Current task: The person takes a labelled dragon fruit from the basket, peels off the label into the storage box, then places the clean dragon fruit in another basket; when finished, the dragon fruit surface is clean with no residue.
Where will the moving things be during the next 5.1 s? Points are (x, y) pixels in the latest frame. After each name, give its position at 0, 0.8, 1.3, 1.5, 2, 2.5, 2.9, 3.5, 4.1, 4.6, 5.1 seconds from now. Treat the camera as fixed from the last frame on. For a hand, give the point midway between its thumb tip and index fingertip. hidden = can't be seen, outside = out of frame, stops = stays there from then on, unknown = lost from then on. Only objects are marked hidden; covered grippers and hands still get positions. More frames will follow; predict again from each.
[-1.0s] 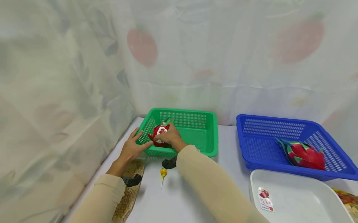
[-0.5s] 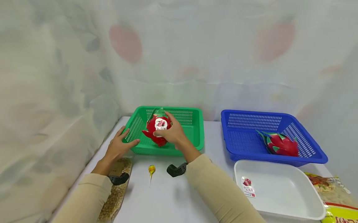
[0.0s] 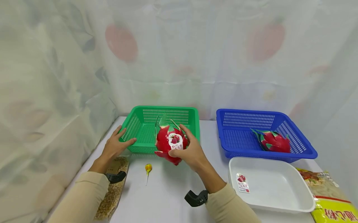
red dragon fruit: (171, 144) (186, 180) (188, 186) stops
white and red sticker label: (176, 142) (196, 181) (197, 185) stops
right hand: (170, 138) (188, 178) (192, 181) (192, 182) (192, 182) (192, 183) (193, 182) (193, 182) (193, 175) (187, 179) (190, 183)

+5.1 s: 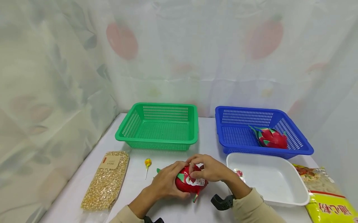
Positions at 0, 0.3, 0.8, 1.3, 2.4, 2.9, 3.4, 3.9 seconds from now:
white and red sticker label: (195, 180) (199, 180) (209, 175) (237, 157) (256, 177) stops
right hand: (188, 177) (192, 178) (206, 171) (236, 150) (253, 173) (254, 177) (254, 177) (261, 167)

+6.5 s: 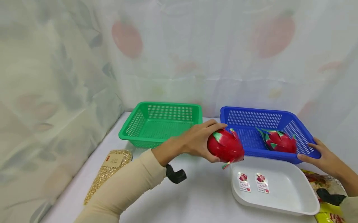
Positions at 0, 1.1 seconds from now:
red dragon fruit: (224, 145) (250, 136)
left hand: (221, 144) (249, 133)

